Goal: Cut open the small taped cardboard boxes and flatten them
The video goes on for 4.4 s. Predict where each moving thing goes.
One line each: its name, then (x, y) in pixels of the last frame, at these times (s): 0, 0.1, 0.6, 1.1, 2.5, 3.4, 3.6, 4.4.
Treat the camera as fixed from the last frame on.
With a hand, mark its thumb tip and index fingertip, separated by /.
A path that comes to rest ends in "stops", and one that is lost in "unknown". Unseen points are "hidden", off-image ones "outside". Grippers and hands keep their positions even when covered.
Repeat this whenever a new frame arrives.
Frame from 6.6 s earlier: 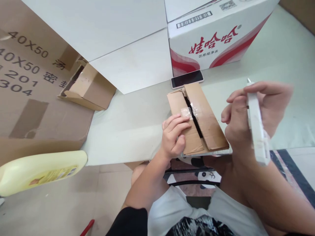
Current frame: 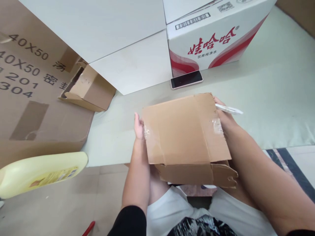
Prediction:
white utility knife: (228, 109) (229, 109) (235, 106) (226, 109) (236, 119) (195, 118) (201, 114) (241, 114)
small brown cardboard box: (185, 134) (186, 133) (184, 133) (180, 132) (192, 81) (166, 119) (168, 119) (182, 87)
left hand: (135, 110)/(146, 110) (140, 111)/(153, 113) (150, 113)/(151, 113) (141, 114)/(147, 114) (136, 111)/(135, 113) (151, 120)/(141, 115) (150, 119)/(142, 114) (148, 121)/(147, 116)
right hand: (202, 106)/(207, 106) (202, 106)/(207, 105) (207, 98)/(210, 106) (200, 107)/(206, 107) (209, 101)/(213, 100) (189, 119)/(191, 113) (189, 113)/(196, 108) (217, 103)/(211, 97)

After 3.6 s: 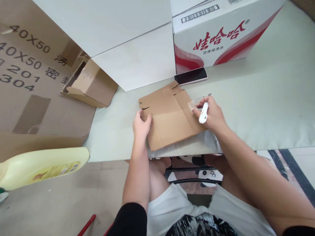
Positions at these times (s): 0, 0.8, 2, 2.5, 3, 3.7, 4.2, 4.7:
white utility knife: (204, 112) (248, 112) (265, 108) (260, 105) (235, 113) (234, 108) outside outside
small brown cardboard box: (170, 116) (186, 83) (195, 81) (167, 104) (173, 101) (164, 87) outside (288, 34)
left hand: (152, 116)/(144, 111) (151, 117)/(150, 113) (144, 107)/(146, 104) unknown
right hand: (192, 111)/(200, 106) (223, 101)/(216, 94) (230, 89)/(233, 100) (227, 94)/(224, 106) (208, 105)/(214, 111) (208, 103)/(204, 104) outside outside

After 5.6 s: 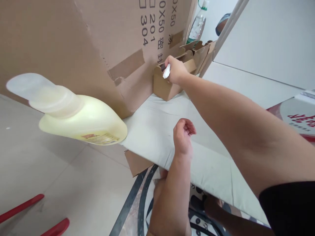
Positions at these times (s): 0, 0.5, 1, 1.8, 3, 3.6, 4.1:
white utility knife: (167, 71) (298, 193) outside outside outside outside outside
small brown cardboard box: (171, 80) (211, 145) (232, 169) (246, 159) (252, 161) (251, 163) (250, 163)
left hand: (182, 121)/(188, 125) (192, 119)/(188, 120) (252, 143)/(250, 127) (262, 150)/(256, 145) (280, 158)/(259, 136) (287, 165)/(269, 147) (287, 166)/(266, 146)
right hand: (164, 74)/(164, 69) (266, 175)/(267, 183) unknown

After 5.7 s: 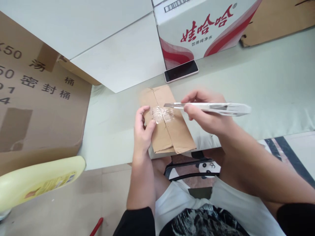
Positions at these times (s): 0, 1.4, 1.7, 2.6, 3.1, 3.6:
white utility knife: (212, 108) (214, 102) (207, 96) (216, 91) (204, 98) hidden
small brown cardboard box: hidden (153, 122) (155, 119) (161, 110) (155, 110) (152, 109)
right hand: (183, 106)/(183, 107) (190, 94)/(187, 95) (190, 91)/(192, 90) (192, 92)/(195, 89) (180, 103)/(191, 94) unknown

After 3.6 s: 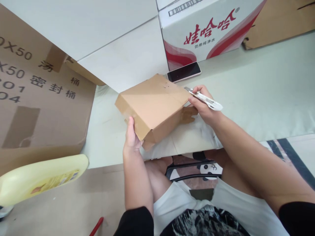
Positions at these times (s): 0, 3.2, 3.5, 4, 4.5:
small brown cardboard box: (155, 109) (176, 141) (177, 135) (174, 135) (169, 129)
left hand: (131, 116)/(140, 115) (118, 125)/(136, 111) (126, 114)/(140, 116) (124, 117)/(138, 118) (125, 115)/(133, 115)

